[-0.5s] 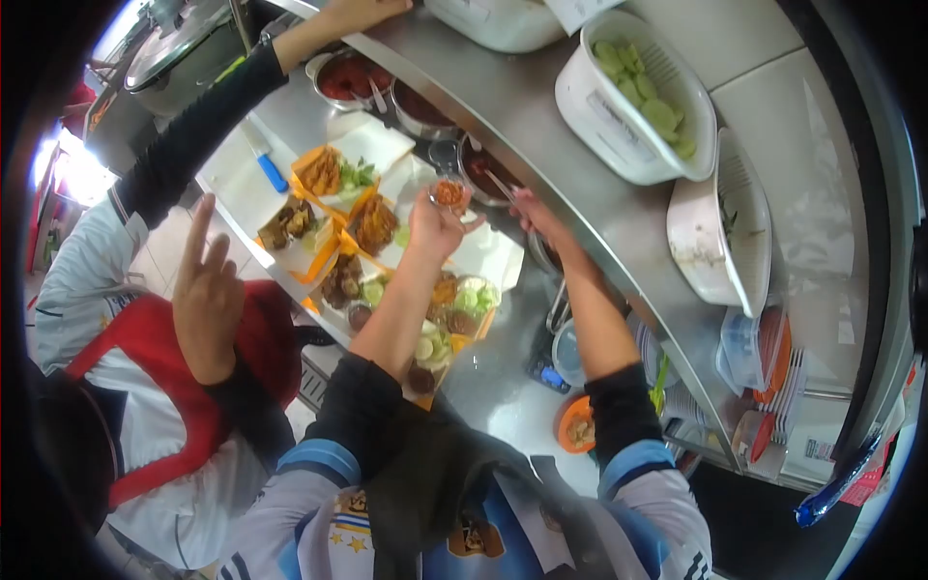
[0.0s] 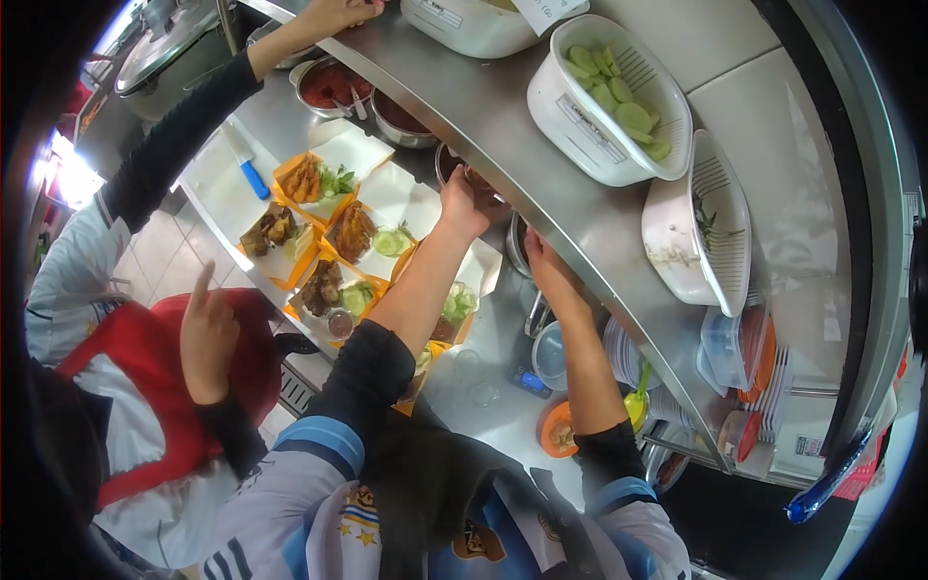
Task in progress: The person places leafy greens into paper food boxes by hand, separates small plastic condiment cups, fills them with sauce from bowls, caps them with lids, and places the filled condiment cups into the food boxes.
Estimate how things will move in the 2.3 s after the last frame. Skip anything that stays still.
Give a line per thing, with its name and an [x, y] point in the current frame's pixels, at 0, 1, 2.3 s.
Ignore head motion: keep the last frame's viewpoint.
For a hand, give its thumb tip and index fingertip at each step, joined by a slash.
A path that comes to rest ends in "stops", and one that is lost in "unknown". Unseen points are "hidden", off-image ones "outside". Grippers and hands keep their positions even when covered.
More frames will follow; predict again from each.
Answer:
small clear plastic condiment cup: [477, 183] [464, 175] [512, 442]
left hand: [463, 165]/[491, 162] [456, 152]/[474, 145] [522, 424]/[518, 436]
right hand: [531, 231]/[541, 216] [518, 186]/[529, 177] [510, 454]/[519, 438]

